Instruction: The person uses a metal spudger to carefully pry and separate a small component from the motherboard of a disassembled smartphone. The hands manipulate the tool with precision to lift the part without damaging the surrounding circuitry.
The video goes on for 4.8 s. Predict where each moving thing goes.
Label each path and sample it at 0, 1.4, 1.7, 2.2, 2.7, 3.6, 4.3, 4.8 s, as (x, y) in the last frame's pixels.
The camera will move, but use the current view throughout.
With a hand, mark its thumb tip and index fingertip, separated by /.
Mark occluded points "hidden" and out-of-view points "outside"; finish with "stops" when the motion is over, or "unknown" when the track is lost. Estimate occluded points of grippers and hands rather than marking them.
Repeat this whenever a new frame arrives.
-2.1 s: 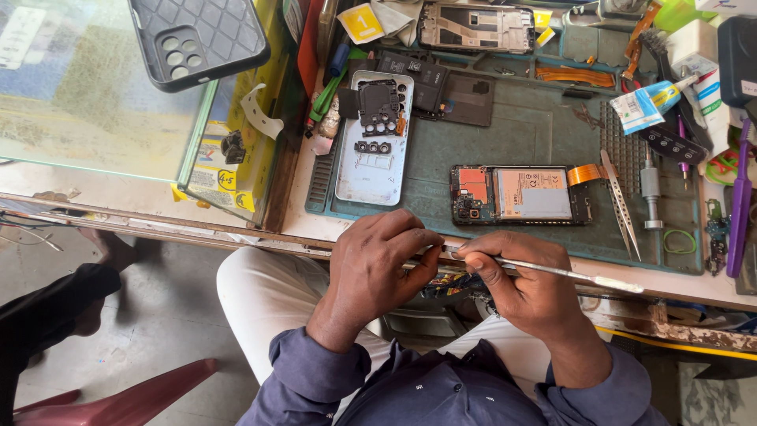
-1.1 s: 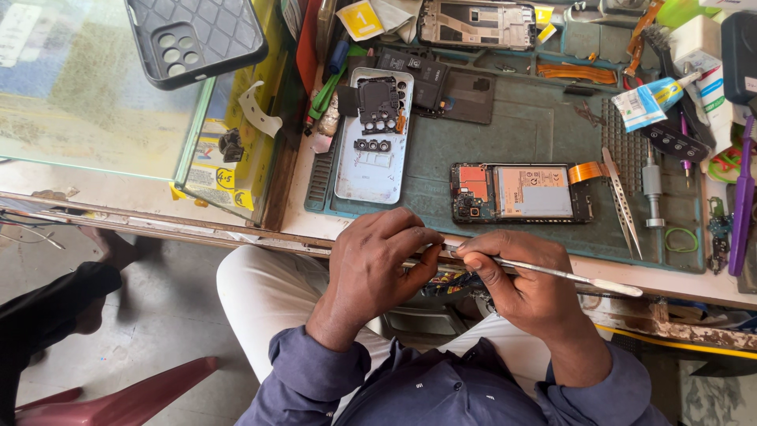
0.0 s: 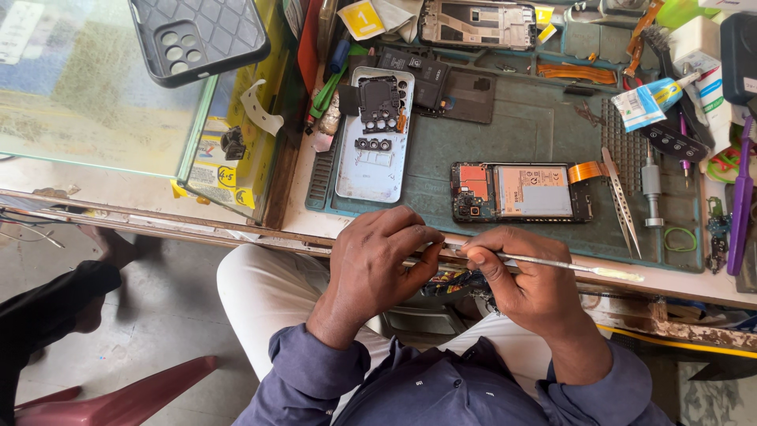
metal spudger: (546, 263) (545, 261) (546, 262) (544, 260) (543, 261) (545, 266) (545, 265) (560, 275)

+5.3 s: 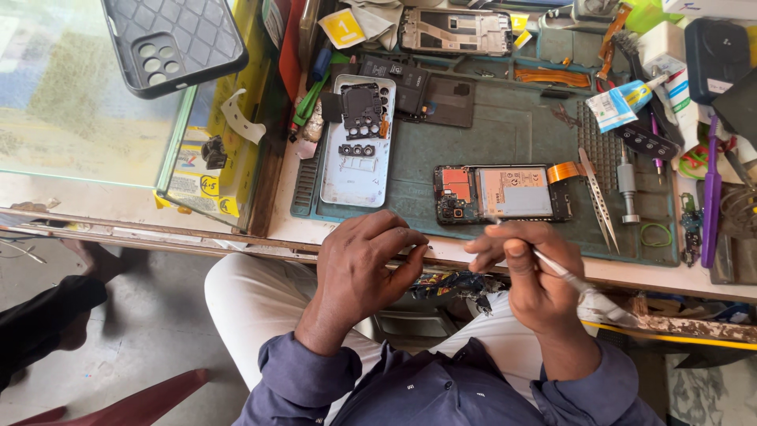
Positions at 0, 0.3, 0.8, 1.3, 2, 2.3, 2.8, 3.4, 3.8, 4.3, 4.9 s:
metal spudger: (554, 266) (504, 269) (515, 269) (548, 197) (518, 189) (498, 190) (505, 193) (497, 191) (554, 185) (558, 164) (544, 176)
left hand: (423, 248)/(418, 243) (426, 243)/(420, 238) (444, 253)/(446, 242) (449, 222)/(450, 210) (454, 229)/(450, 216) (455, 231)/(454, 218) (467, 224)/(445, 212) (464, 225)/(443, 214) (468, 245)/(466, 226) (468, 248)/(471, 221) (466, 249)/(468, 220)
right hand: (509, 245)/(492, 233) (457, 254)/(460, 236) (462, 256)/(473, 246) (498, 184)/(515, 175) (476, 206)/(490, 179) (474, 202)/(490, 175) (475, 198)/(500, 180) (463, 197)/(494, 182) (513, 165)/(488, 160) (500, 183)/(497, 183) (486, 191)/(491, 192)

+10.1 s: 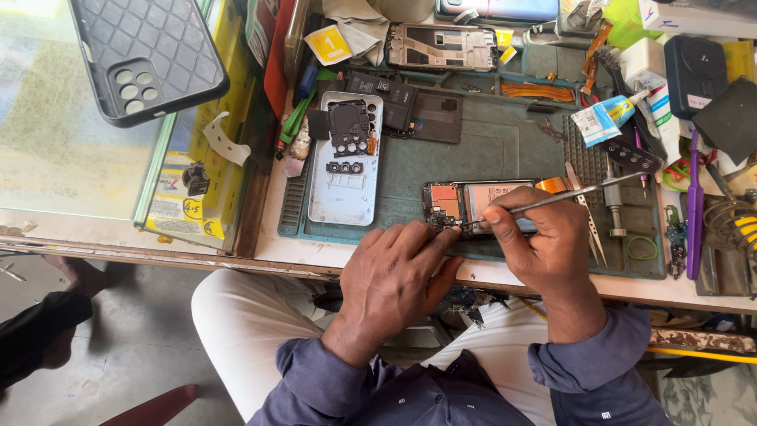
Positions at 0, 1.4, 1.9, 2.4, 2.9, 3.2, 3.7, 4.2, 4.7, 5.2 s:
metal spudger: (548, 200) (545, 201) (545, 200) (549, 201) (546, 203) (559, 203) (510, 234) (512, 239) (494, 245) (513, 248)
right hand: (484, 209)/(489, 210) (483, 205)/(491, 208) (482, 205)/(490, 209) (484, 207)/(487, 211) (481, 211)/(485, 213) (491, 203)/(489, 202) (474, 211)/(474, 215) (473, 215)/(474, 220) (459, 226)/(466, 224) (472, 218)/(473, 220)

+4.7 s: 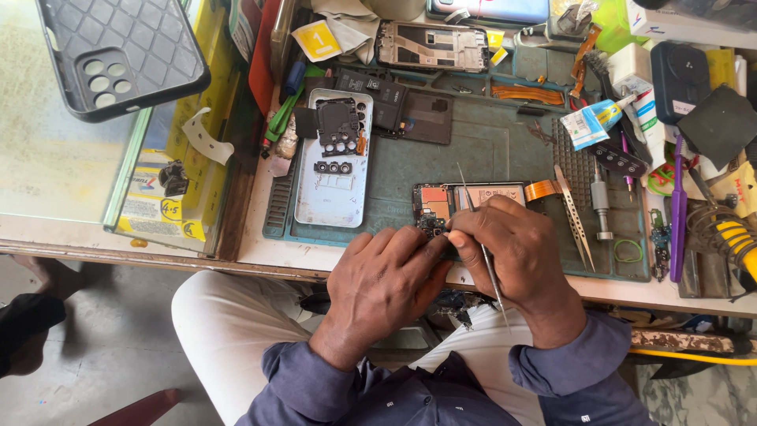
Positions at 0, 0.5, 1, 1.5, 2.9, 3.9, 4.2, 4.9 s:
metal spudger: (484, 248) (503, 251) (503, 242) (540, 236) (561, 191) (542, 190) (546, 189) (529, 191)
left hand: (448, 267)/(445, 238) (447, 267)/(446, 236) (446, 266)/(445, 238) (447, 268)/(448, 238) (447, 268)/(455, 235) (447, 272)/(454, 241) (448, 274)/(454, 245) (447, 276)/(452, 252)
right hand: (448, 229)/(456, 227) (462, 221)/(463, 222) (470, 214)/(467, 215) (552, 229)/(494, 211) (491, 198)/(487, 192) (485, 213)/(482, 215) (485, 212)/(484, 215) (476, 215)/(478, 213)

